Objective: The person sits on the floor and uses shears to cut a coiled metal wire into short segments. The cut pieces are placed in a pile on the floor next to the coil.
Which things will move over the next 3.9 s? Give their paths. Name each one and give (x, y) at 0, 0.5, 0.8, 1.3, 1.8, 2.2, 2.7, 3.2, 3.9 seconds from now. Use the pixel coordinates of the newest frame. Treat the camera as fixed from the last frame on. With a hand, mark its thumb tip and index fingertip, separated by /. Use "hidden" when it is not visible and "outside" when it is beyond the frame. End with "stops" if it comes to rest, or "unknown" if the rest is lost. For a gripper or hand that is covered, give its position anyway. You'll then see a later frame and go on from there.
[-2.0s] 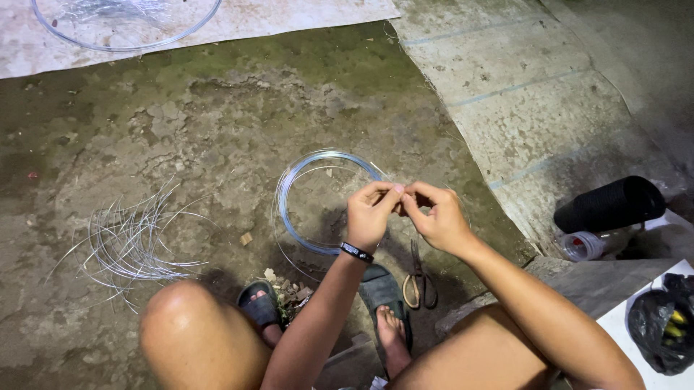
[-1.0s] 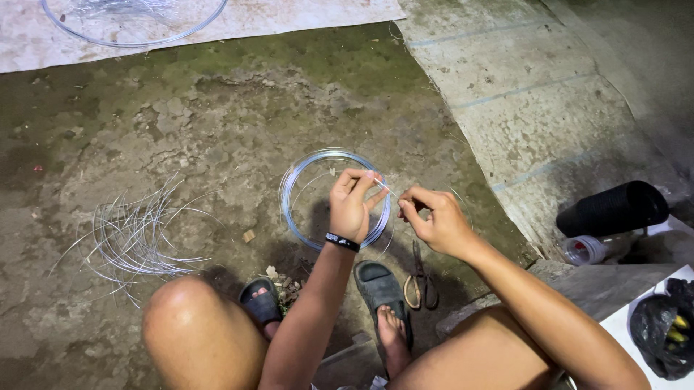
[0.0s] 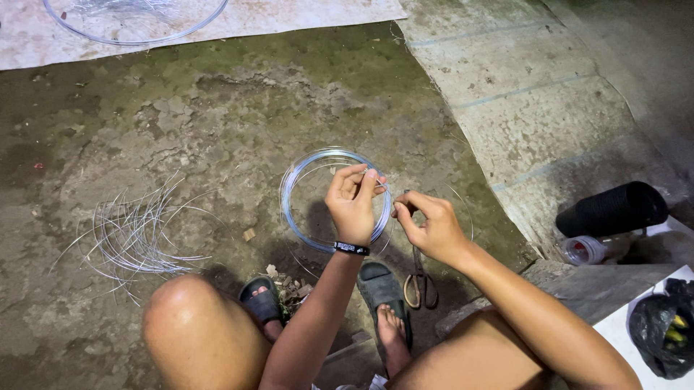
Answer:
short wire segment: (386, 188) (386, 188) (382, 195) (378, 193) (390, 173) (392, 178) (388, 193) (391, 178) (378, 188)
left hand: (371, 173)/(366, 167) (376, 176)/(368, 164) (353, 169)/(343, 157) (328, 163)/(320, 155) (335, 164)/(330, 157) (402, 193)/(402, 191) (364, 176)/(366, 177) (392, 188)/(394, 186) (363, 176)/(364, 177)
right hand: (398, 206)/(398, 208) (399, 203)/(397, 208) (395, 208)/(392, 214) (391, 213)/(387, 221) (410, 196)/(406, 204) (409, 197)/(404, 204) (400, 204)/(399, 214) (405, 196)/(401, 204) (392, 205)/(390, 214)

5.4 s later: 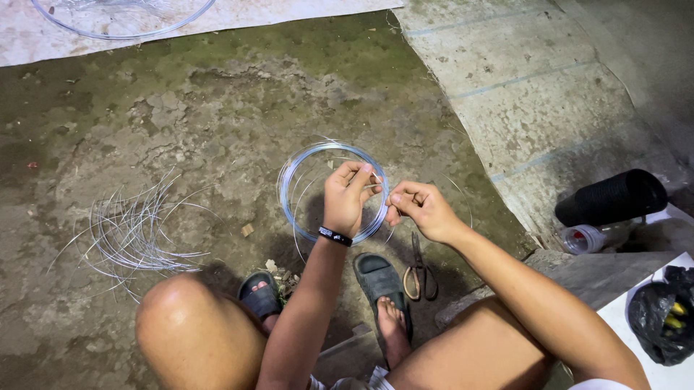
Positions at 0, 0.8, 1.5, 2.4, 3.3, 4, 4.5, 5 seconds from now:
short wire segment: (375, 177) (373, 176) (373, 174) (375, 200) (363, 210) (359, 211) stops
left hand: (366, 169)/(368, 170) (362, 166)/(365, 168) (369, 167)/(369, 167) (373, 204)/(376, 203) (361, 214)/(364, 214) stops
right hand: (394, 196)/(389, 205) (391, 197)/(389, 203) (394, 194)/(393, 202) (381, 210)/(382, 216) (373, 218)/(376, 223) (373, 216)/(373, 221) (370, 219)/(372, 222) (377, 217)/(381, 213)

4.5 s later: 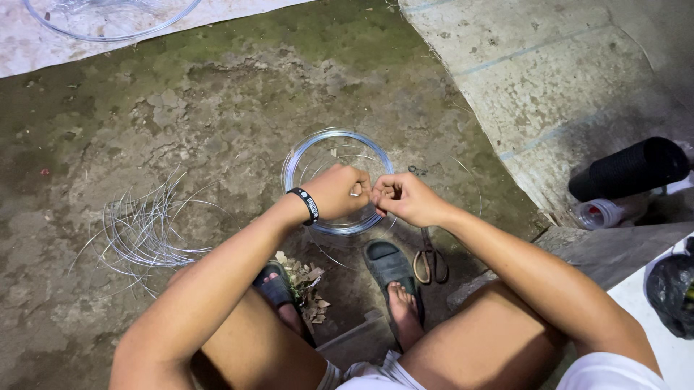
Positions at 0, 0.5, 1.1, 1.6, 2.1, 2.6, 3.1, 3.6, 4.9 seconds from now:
metal shears: (428, 252) (428, 252) (428, 252) (428, 252) (419, 236) (521, 114) (354, 250) (373, 248) (361, 181)
short wire segment: (362, 195) (360, 194) (350, 170) (341, 171) (342, 170) (347, 170) (338, 173) (346, 176) (357, 199)
left hand: (365, 198)/(362, 196) (368, 197)/(364, 195) (354, 178)/(351, 178) (347, 178)/(343, 181) (348, 177)/(344, 179) (354, 177)/(350, 177) (346, 179)/(344, 180) (353, 180)/(350, 182) (370, 198)/(367, 200)
right hand: (374, 201)/(377, 204) (382, 199)/(386, 195) (424, 229)/(431, 225) (419, 240)/(424, 234) (430, 229)/(436, 221) (507, 160)/(515, 124) (379, 281)/(359, 268) (388, 275)/(372, 256) (375, 232)/(370, 216)

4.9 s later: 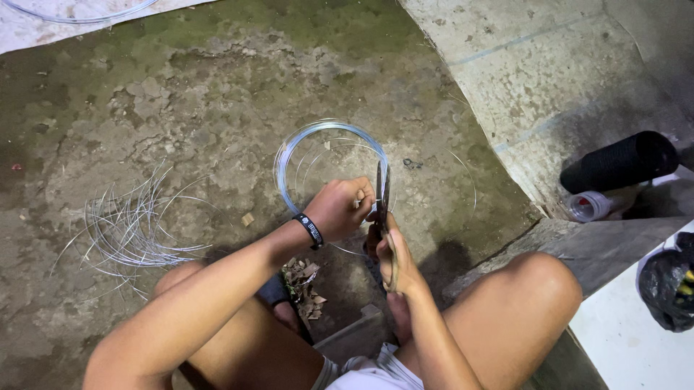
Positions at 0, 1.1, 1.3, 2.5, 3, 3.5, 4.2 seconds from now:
metal shears: (382, 222) (384, 225) (384, 225) (424, 221) (428, 215) (434, 215) (437, 214)
short wire segment: (358, 199) (361, 204) (362, 205) (371, 210) (376, 212) stops
left hand: (372, 198)/(369, 201) (372, 202)/(369, 203) (375, 203)/(371, 204) (389, 208)/(385, 209) (392, 208)/(388, 210) stops
right hand: (377, 234)/(370, 215) (378, 235)/(368, 229) (370, 244)/(369, 235) (399, 216)/(398, 214) (397, 211)/(398, 211) (398, 209)/(401, 212) (403, 207)/(402, 213)

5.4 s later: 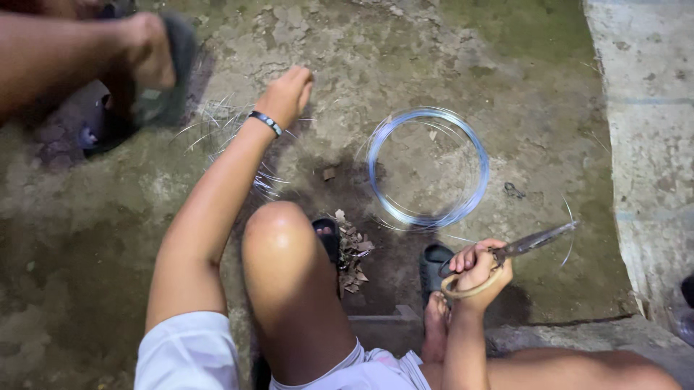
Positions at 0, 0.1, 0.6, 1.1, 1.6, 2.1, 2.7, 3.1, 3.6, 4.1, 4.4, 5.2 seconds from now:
metal shears: (501, 255) (498, 249) (481, 239) (486, 232) (386, 282) (416, 284) stops
short wire segment: (304, 82) (280, 99) (255, 152) (313, 158) (405, 167) (433, 375) (484, 232) (522, 129) (490, 115) (472, 130) (471, 137) (488, 148)
short wire segment: (299, 87) (276, 102) (255, 136) hidden hidden hidden hidden hidden hidden hidden hidden hidden
left hand: (308, 88)/(307, 82) (284, 103)/(282, 95) (254, 168)/(259, 152) (425, 214)/(425, 210) (407, 163)/(404, 169) outside/(475, 384) (483, 385)/(499, 383) (507, 137)/(516, 143) (470, 108)/(478, 112) (477, 120)/(486, 121) (480, 123)/(490, 126) (499, 134)/(507, 137)
right hand: (480, 246)/(482, 244) (479, 245)/(480, 243) (468, 235)/(468, 232) (458, 216)/(457, 216) (378, 278)/(385, 256) (404, 249)/(409, 247) (462, 221)/(465, 221) (460, 202)/(462, 204) (464, 169)/(463, 169) (441, 190)/(443, 191) (438, 189)/(439, 191) (459, 185)/(458, 178)

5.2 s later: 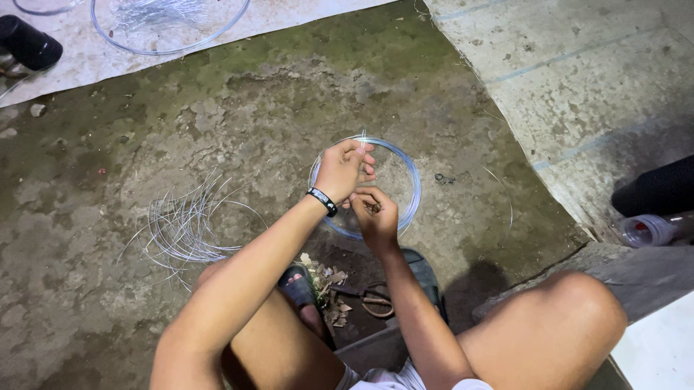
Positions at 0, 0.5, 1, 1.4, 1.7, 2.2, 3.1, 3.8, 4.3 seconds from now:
short wire segment: (361, 163) (360, 163) (350, 170) (350, 171) (350, 171) (349, 171) (364, 177) (405, 187) (405, 189)
left hand: (363, 149)/(372, 149) (361, 154)/(365, 144) (352, 142)/(353, 146) (354, 141)/(355, 143) (357, 142)/(357, 135) (357, 141)/(356, 138) (372, 159)/(372, 156) (389, 200)/(389, 201) (387, 196)/(384, 200)
right hand: (353, 198)/(351, 193) (352, 198)/(349, 197) (348, 200)/(346, 200) (348, 201)/(345, 202) (347, 201)/(344, 201) (347, 203)/(346, 202) (357, 199)/(356, 199) (424, 177)/(421, 177) (443, 176)/(439, 174)

